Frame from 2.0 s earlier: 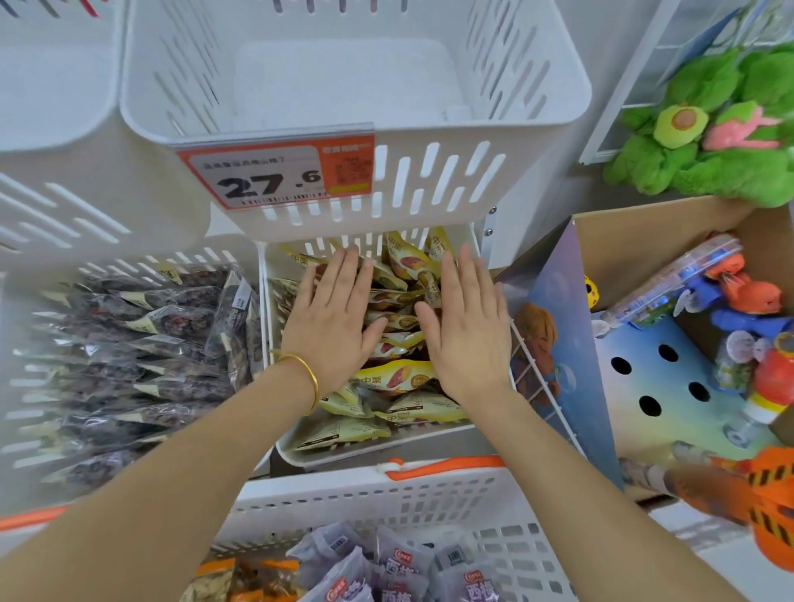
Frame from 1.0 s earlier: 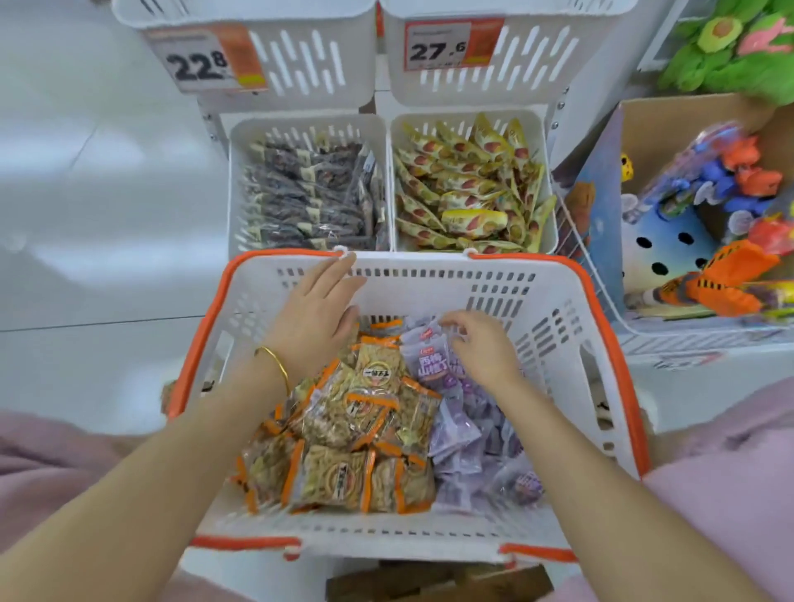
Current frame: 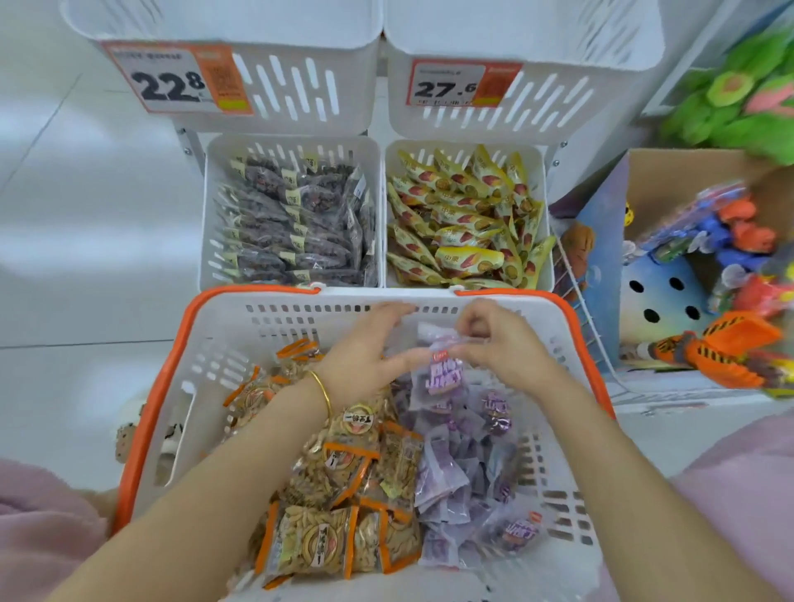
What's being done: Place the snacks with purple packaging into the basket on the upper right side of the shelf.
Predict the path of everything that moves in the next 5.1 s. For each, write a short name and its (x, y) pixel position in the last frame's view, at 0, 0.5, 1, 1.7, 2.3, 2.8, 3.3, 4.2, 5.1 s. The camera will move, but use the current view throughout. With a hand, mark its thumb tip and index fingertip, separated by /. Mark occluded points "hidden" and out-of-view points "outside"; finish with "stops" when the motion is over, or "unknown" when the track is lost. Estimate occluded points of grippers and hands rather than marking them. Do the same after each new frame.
purple snack packets: (439, 370) (445, 211) outside (432, 41) stops
purple snack packet: hidden hidden hidden hidden (416, 371) (416, 371) (413, 374) (386, 299) (414, 284)
purple snack packet: hidden hidden hidden hidden (442, 388) (441, 394) (441, 396) (483, 278) (472, 298)
left hand: (431, 350)/(418, 305) (446, 271)/(449, 217) (405, 75)/outside (385, 85)/(385, 22) (393, 356)/(410, 329) (401, 358)/(421, 335) (401, 362)/(419, 339) (389, 295)/(402, 288) (432, 318)/(434, 273)
right hand: (446, 350)/(459, 333) (454, 210)/(466, 137) outside (463, 19)/outside (451, 400)/(452, 371) (427, 442)/(444, 385) (431, 426)/(434, 393) (499, 293)/(523, 269) (488, 279)/(487, 269)

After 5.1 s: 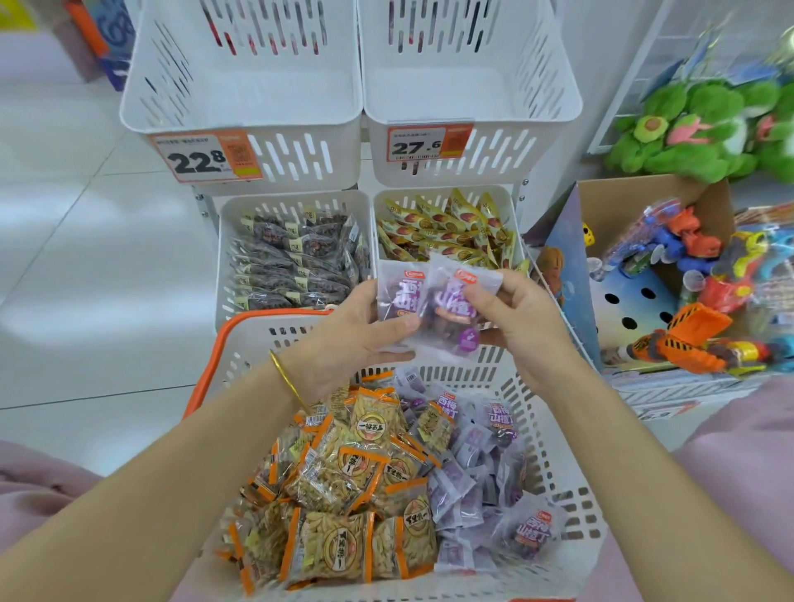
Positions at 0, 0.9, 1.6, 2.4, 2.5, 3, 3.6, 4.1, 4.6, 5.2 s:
purple snack packet: (403, 298) (444, 139) (394, 113) (396, 102) stops
purple snack packet: (454, 307) (459, 151) (399, 100) (400, 93) stops
orange-edged snack packet: hidden hidden hidden hidden (379, 414) (379, 414) (359, 405) (359, 407) (339, 328) (357, 329)
orange-edged snack packet: (434, 425) (434, 425) (434, 425) (434, 425) (434, 425) (436, 415) (387, 431) (380, 358) (392, 360) (383, 352)
left hand: (420, 321)/(419, 289) (472, 184)/(440, 97) (405, 130)/(376, 48) (399, 334)/(409, 309) (402, 336)/(412, 311) (379, 361)/(387, 341) (344, 385)/(351, 368) (353, 383)/(348, 385) (327, 320)/(326, 288) (349, 296)/(354, 285)
right hand: (465, 289)/(463, 281) (462, 152)/(461, 102) (401, 112)/(398, 84) (468, 399)/(456, 389) (458, 413)/(448, 400) (448, 390)/(444, 392) (387, 404)/(407, 413) (400, 348)/(393, 344) (403, 343)/(396, 333) (382, 312)/(388, 311)

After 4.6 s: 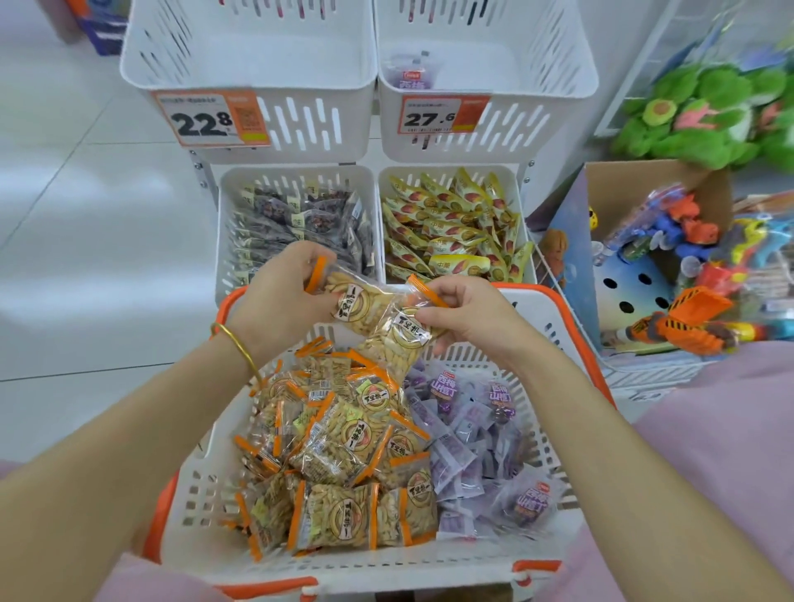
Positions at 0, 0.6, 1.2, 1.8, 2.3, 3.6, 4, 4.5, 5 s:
orange-edged snack packet: (351, 299) (370, 300) (316, 159) (180, 78) (175, 87) hidden (182, 82) stops
orange-edged snack packet: (403, 333) (397, 323) (330, 157) (191, 77) (181, 82) hidden (182, 76) stops
orange-edged snack packet: hidden hidden hidden hidden hidden (296, 373) (340, 308) (346, 258) (388, 278)
orange-edged snack packet: hidden hidden hidden hidden hidden hidden (379, 354) (413, 318) (428, 304)
left hand: (339, 291)/(338, 259) (363, 266)/(368, 255) (324, 176)/(325, 152) (146, 66)/(117, 23) (131, 91)/(123, 36) (286, 283)/(291, 270) (319, 306)/(313, 288) (395, 260)/(375, 259) (384, 258)/(390, 265)
right hand: (414, 316)/(407, 307) (396, 283)/(403, 281) (314, 150)/(327, 110) (197, 85)/(197, 62) (178, 83)/(191, 94) (290, 381)/(316, 357) (344, 299)/(349, 286) (410, 216)/(385, 247) (450, 226)/(450, 236)

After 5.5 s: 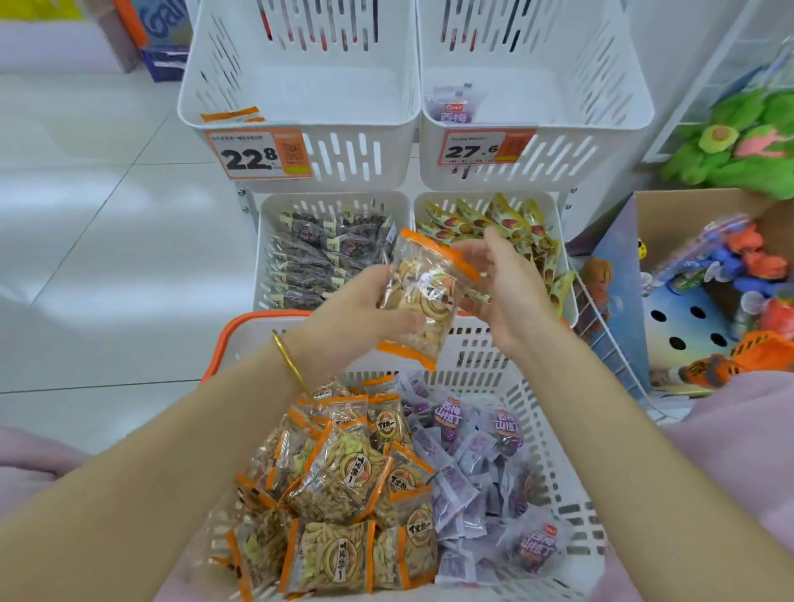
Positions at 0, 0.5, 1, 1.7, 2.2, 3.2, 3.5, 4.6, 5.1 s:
orange-edged snack packet: (418, 298) (303, 144) (234, 114) (242, 109) stops
orange-edged snack packet: (432, 295) (321, 136) (239, 107) (246, 105) stops
orange-edged snack packet: hidden hidden hidden hidden hidden (406, 356) (387, 335) (247, 16) (245, 103)
orange-edged snack packet: hidden hidden hidden hidden (382, 418) (422, 391) (444, 367) (252, 16) (244, 94)
left hand: (440, 320)/(429, 283) (319, 172)/(306, 129) (243, 150)/(181, 76) (238, 151)/(187, 78) (361, 321)/(354, 268) (394, 338)/(392, 319) (376, 306)/(369, 327) (243, 111)/(171, 52) (254, 138)/(186, 74)
right hand: (478, 232)/(445, 253) (314, 143)/(309, 105) (232, 111)/(244, 106) (243, 46)/(274, 94) (439, 354)/(434, 363) (432, 355)/(439, 362) (454, 331)/(456, 316) outside (255, 85)/(260, 85)

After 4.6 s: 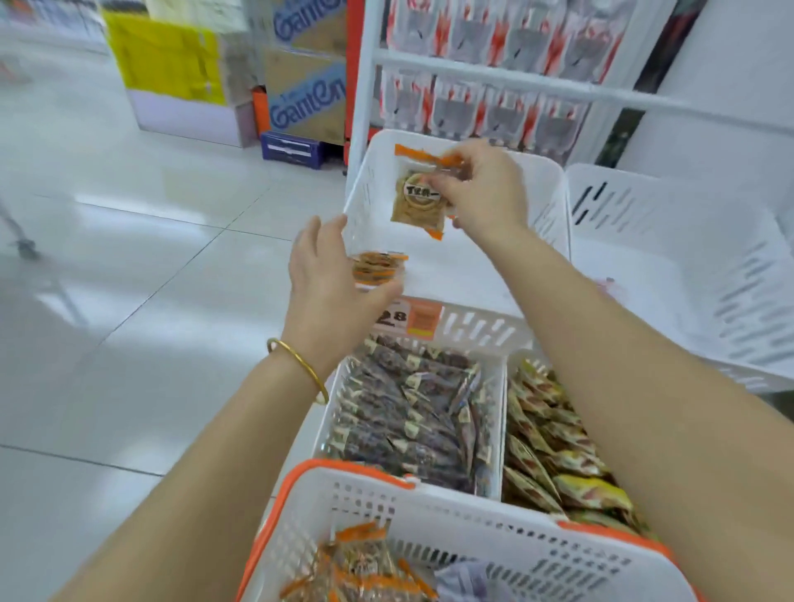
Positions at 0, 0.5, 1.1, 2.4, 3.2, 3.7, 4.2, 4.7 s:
orange-edged snack packet: (418, 192) (380, 250) (389, 244) stops
orange-edged snack packet: (424, 195) (383, 243) (391, 237) stops
orange-edged snack packets: hidden hidden hidden outside outside (483, 294) (387, 218) (394, 223)
left hand: (394, 280)/(341, 215) (393, 303)/(345, 231) (436, 412)/(442, 344) outside outside/(558, 588) (453, 345)/(424, 279) (404, 295)/(360, 231) (414, 316)/(385, 264)
right hand: (429, 174)/(433, 163) (395, 238)/(396, 233) (513, 315)/(478, 282) outside (583, 541)/(611, 521) (491, 302)/(506, 266) (408, 211)/(397, 200) (451, 241)/(442, 188)

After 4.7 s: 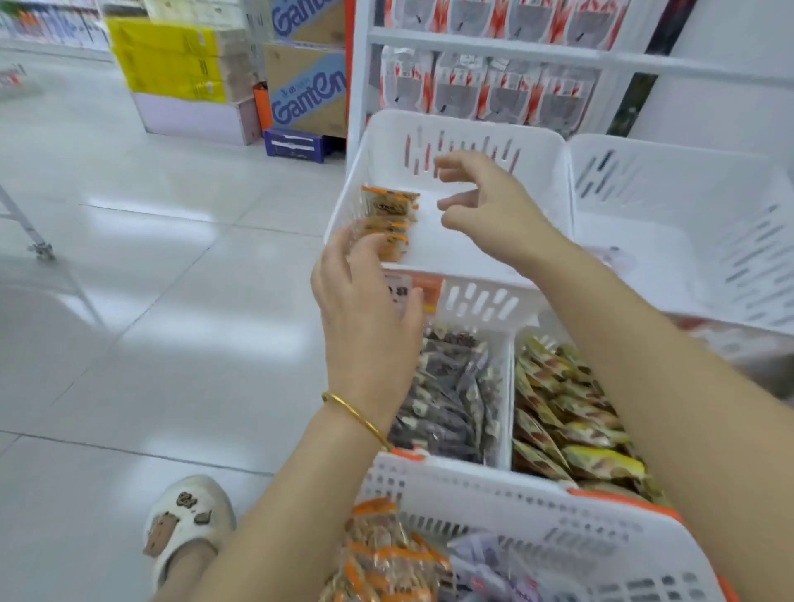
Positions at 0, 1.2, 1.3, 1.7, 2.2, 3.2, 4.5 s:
purple snack packet: hidden hidden (519, 583) (663, 600) (577, 494) (588, 526) (729, 371)
purple snack packet: hidden hidden (526, 592) (688, 598) (679, 585) (671, 586) (751, 390)
left hand: (412, 285)/(382, 235) outside/(500, 562) outside/(507, 560) outside/(627, 519) (591, 537)/(553, 487) (589, 514)/(570, 506) (719, 400)/(694, 339)
right hand: (447, 211)/(437, 159) (512, 599)/(499, 560) (517, 585)/(526, 559) (649, 565)/(624, 552) (691, 533)/(664, 533) (658, 526)/(673, 531) (728, 373)/(716, 311)

